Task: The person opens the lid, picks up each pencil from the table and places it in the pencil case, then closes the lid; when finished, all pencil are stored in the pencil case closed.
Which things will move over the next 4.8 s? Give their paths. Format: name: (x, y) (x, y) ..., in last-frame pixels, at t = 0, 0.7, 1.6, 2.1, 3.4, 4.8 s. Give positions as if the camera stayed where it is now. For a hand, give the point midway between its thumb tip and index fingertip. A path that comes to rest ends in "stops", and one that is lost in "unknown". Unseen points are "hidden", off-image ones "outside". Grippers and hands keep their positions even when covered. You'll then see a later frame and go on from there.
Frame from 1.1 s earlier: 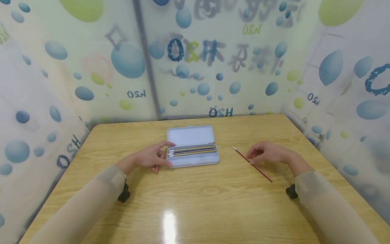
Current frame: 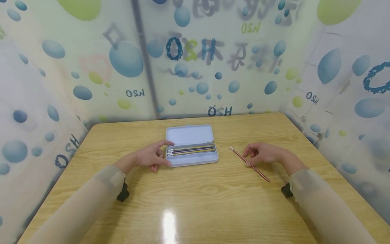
red pencil with white eraser: (249, 164) (251, 159) (245, 150) (231, 145) (191, 149) (190, 149)
left hand: (169, 154) (169, 154) (169, 154) (169, 154) (168, 154) (160, 139)
right hand: (242, 161) (243, 158) (239, 151) (225, 146) (186, 150) (216, 136)

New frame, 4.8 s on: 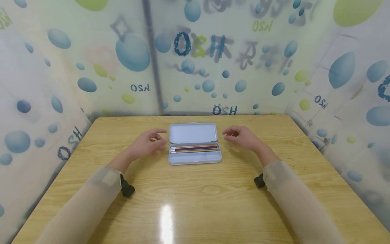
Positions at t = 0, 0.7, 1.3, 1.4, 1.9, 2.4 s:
left hand: (164, 136) (167, 126) (168, 126) (168, 126) (168, 125) (167, 128)
right hand: (221, 135) (213, 127) (212, 127) (212, 126) (214, 126) (216, 128)

